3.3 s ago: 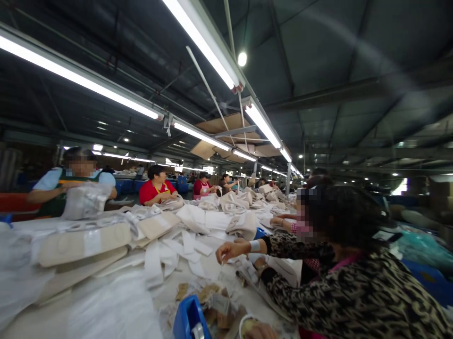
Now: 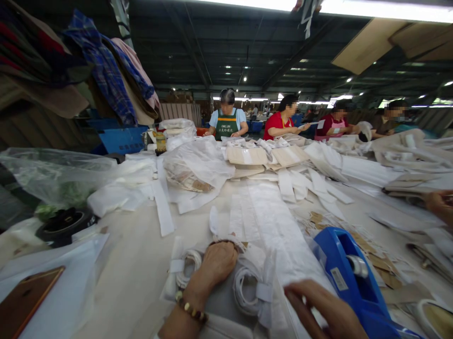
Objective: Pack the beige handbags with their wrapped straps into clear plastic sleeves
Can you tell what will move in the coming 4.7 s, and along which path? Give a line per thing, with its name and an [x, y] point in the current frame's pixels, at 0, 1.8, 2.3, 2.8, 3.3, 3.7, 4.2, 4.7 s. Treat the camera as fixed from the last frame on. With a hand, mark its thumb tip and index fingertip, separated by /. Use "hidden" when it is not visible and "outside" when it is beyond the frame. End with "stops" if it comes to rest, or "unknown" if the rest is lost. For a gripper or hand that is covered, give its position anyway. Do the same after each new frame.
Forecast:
beige handbag with wrapped straps: [209, 325] [209, 315] [206, 329] [206, 329] [206, 329] [206, 329] [206, 329] outside
translucent white wrapping strip: [224, 224] [217, 226] [224, 240] [220, 238] [209, 236] [213, 235] [206, 224] [205, 286]
left hand: [232, 249]/[234, 246] [226, 251]/[235, 251] [221, 235]/[222, 225] [217, 243]/[214, 223] [219, 247]/[209, 225] [215, 240]/[205, 220] [197, 230]/[190, 219] [191, 226]/[192, 222]

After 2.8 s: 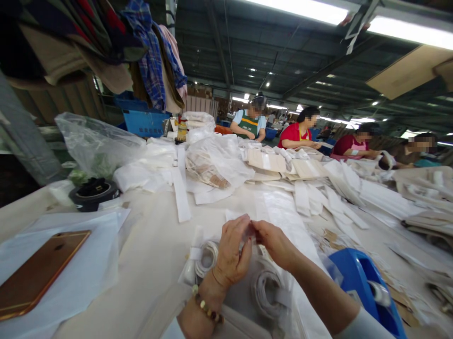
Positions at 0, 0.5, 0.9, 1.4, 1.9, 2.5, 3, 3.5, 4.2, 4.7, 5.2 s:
beige handbag with wrapped straps: [234, 321] [234, 321] [234, 321] [234, 321] [225, 334] outside outside outside [227, 315] [231, 306] [236, 278]
translucent white wrapping strip: [251, 235] [247, 231] [247, 230] [235, 219] [233, 279] [227, 314] [227, 330] outside [222, 294] [222, 283] [224, 267]
left hand: [246, 240]/[249, 220] [250, 244]/[247, 220] [243, 236]/[239, 214] [223, 223]/[217, 210] [218, 217]/[217, 213] [236, 265]/[241, 259] outside outside outside/[227, 296] outside/[226, 285] [202, 311]/[227, 267]
right hand: [250, 233]/[248, 239] [262, 200]/[252, 197] [250, 216]/[251, 227] [238, 223]/[243, 223] [231, 321]/[219, 310] outside/[209, 329] outside outside/[280, 315] outside outside [259, 334]/[250, 327]

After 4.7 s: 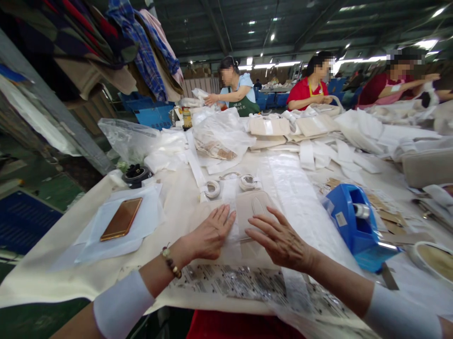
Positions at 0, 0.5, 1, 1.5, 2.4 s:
beige handbag with wrapped straps: [235, 218] [239, 207] [241, 203] [235, 187] [238, 225]
translucent white wrapping strip: [230, 212] [230, 203] [233, 238] [228, 237] [235, 248]
left hand: [217, 245]/[234, 215] [219, 226]/[233, 204] [217, 220]/[234, 201] [217, 191]/[222, 191] [232, 243]/[238, 222]
right hand: [265, 236]/[248, 233] [261, 241]/[255, 239] [234, 302]/[232, 300] [219, 306]/[218, 297] [234, 293]/[240, 300]

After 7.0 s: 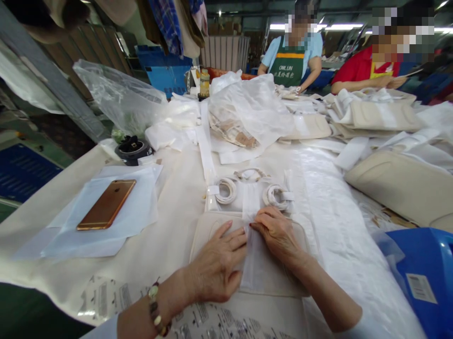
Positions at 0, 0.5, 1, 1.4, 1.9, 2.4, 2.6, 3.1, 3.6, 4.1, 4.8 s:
translucent white wrapping strip: [251, 252] [250, 250] [253, 245] [252, 245] [254, 247] [252, 249] [252, 250] [252, 252] [252, 252] [250, 245] [253, 243]
piece of clear tape: hidden hidden hidden hidden outside [361, 299] [320, 272] [252, 226] [249, 227] hidden hidden
left hand: [241, 272]/[253, 253] [255, 268]/[255, 239] [252, 268]/[258, 243] [251, 269]/[257, 244] [249, 267]/[260, 249] [253, 270]/[254, 241] [253, 272]/[254, 241] [255, 272]/[255, 240] [255, 272]/[251, 245] [252, 278]/[257, 247] [251, 279]/[259, 250]
right hand: [254, 219]/[255, 228] [258, 217]/[256, 224] outside outside outside outside [278, 263]/[277, 270] [252, 215]/[253, 216] [260, 231]/[251, 229] outside/[355, 325] outside

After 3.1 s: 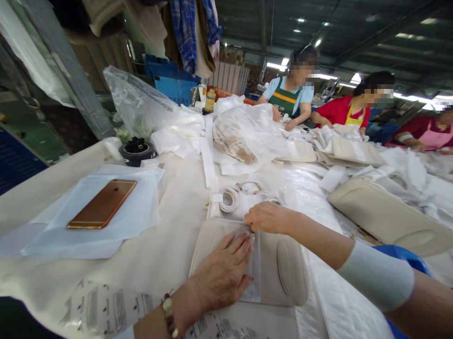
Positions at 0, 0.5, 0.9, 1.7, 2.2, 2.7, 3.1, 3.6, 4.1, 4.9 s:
beige handbag with wrapped straps: [249, 262] [247, 262] [243, 259] [248, 261] [247, 261] [248, 261] [249, 262] [249, 261] [250, 261] [244, 303]
translucent white wrapping strip: [252, 261] [251, 261] [250, 253] [253, 251] [254, 254] [253, 254] [252, 258] [252, 259] [251, 244] [245, 290]
piece of clear tape: hidden hidden hidden hidden outside [320, 290] [247, 233] [248, 233] hidden hidden
left hand: [255, 280]/[254, 249] [254, 280]/[251, 254] [250, 287]/[257, 255] [250, 288]/[259, 258] [249, 288]/[258, 257] [251, 293]/[255, 256] [254, 297]/[254, 256] [255, 295]/[254, 256] [251, 297]/[248, 269] [191, 245]/[191, 236]
right hand: [252, 226]/[252, 226] [260, 240]/[250, 239] outside/[344, 323] outside outside outside [257, 229]/[253, 237] [247, 223]/[245, 213] [254, 292]/[236, 270] [313, 296]/[308, 286]

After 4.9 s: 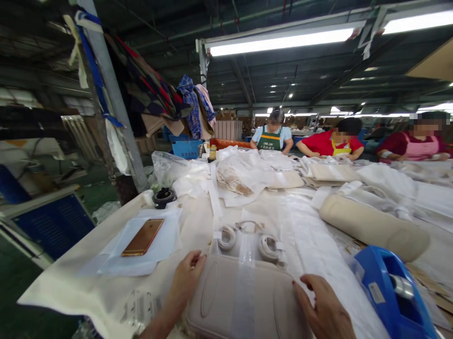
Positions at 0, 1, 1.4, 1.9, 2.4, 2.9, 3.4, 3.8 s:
beige handbag with wrapped straps: [246, 297] [240, 292] [233, 294] [247, 294] [245, 294] [243, 292] [242, 288] [246, 287]
translucent white wrapping strip: [246, 287] hidden hidden [246, 286] [244, 263] [242, 275] [243, 271] [244, 281]
left hand: [206, 255]/[205, 252] [224, 240]/[221, 240] [223, 243]/[221, 244] [227, 236]/[221, 224] [286, 240]/[273, 232] [275, 239]/[273, 236] [279, 247]/[274, 241] [254, 232]/[256, 233]
right hand: [293, 283]/[293, 281] [211, 222]/[215, 220] [214, 219]/[218, 217] [278, 222]/[280, 226] [271, 229]/[271, 228] [267, 230]/[269, 230] [270, 229]/[273, 230] [266, 227]/[261, 226]

